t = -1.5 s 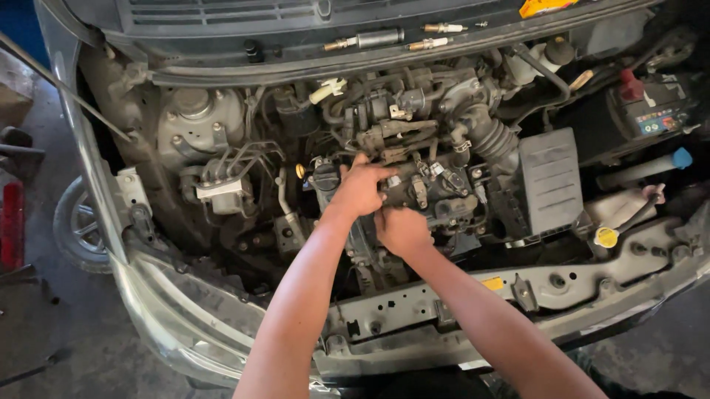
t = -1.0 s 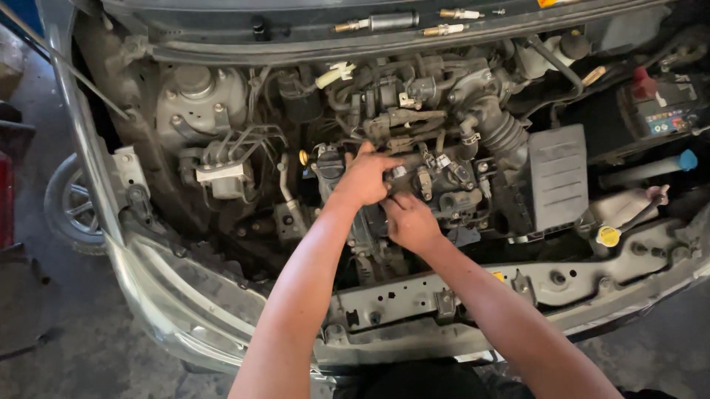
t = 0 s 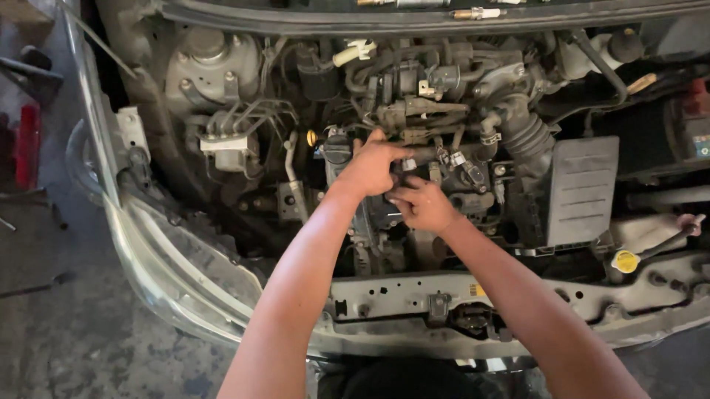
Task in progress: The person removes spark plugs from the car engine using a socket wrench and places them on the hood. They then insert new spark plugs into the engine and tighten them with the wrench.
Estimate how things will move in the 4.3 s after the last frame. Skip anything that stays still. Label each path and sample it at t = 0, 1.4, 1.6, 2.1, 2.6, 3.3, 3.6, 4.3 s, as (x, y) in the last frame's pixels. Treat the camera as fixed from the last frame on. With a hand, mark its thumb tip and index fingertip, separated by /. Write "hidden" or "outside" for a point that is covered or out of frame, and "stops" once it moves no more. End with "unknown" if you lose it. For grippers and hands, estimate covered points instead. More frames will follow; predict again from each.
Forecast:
left hand: (395, 177)/(412, 158) (391, 182)/(418, 160) (392, 182)/(403, 163) (401, 201)/(397, 188) (397, 203)/(394, 196) stops
right hand: (392, 198)/(389, 198) (388, 204)/(391, 194) (392, 201)/(392, 195) (451, 191)/(452, 182) (431, 200)/(440, 190) (443, 194)/(455, 192) (479, 188)/(485, 188) (484, 197)/(492, 184)

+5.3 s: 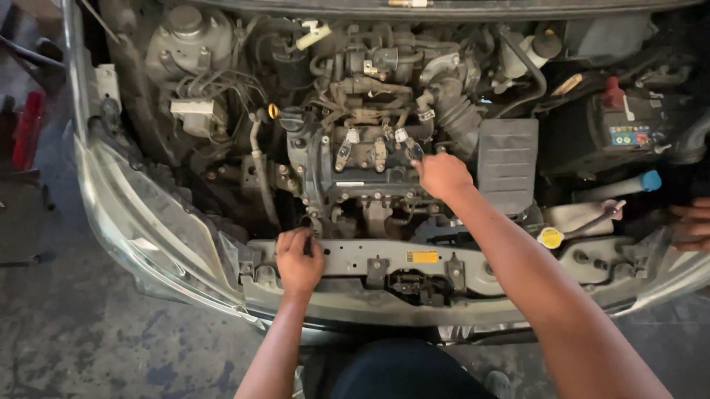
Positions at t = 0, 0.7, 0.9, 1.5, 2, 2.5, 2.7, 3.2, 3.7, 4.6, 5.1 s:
left hand: (310, 238)/(311, 234) (310, 238)/(309, 233) (311, 237)/(311, 234) (310, 239)/(309, 234) (309, 239)/(308, 234) (310, 240)/(311, 232) (311, 233)/(310, 223) (336, 167)/(336, 154) (335, 164)/(337, 160) (344, 138)/(344, 111) (343, 131)/(347, 118)
right hand: (417, 164)/(431, 182) (418, 171)/(431, 178) (418, 174)/(432, 174) (422, 165)/(435, 174) (425, 172)/(439, 171) (422, 164)/(432, 169) (416, 160)/(425, 178) (384, 174)/(385, 160) (376, 172)/(387, 173) (360, 133)/(354, 126) (347, 126)/(355, 123)

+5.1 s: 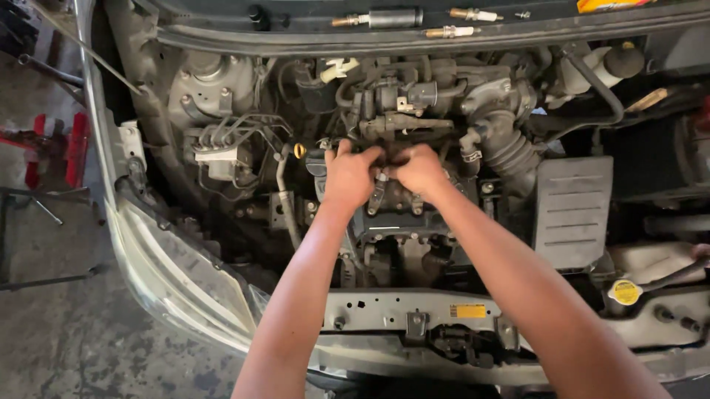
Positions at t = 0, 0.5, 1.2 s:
left hand: (376, 172)/(380, 156) (380, 174)/(384, 162) (409, 169)/(412, 160)
right hand: (381, 169)/(389, 162) (391, 181)/(394, 180) (426, 164)/(428, 163)

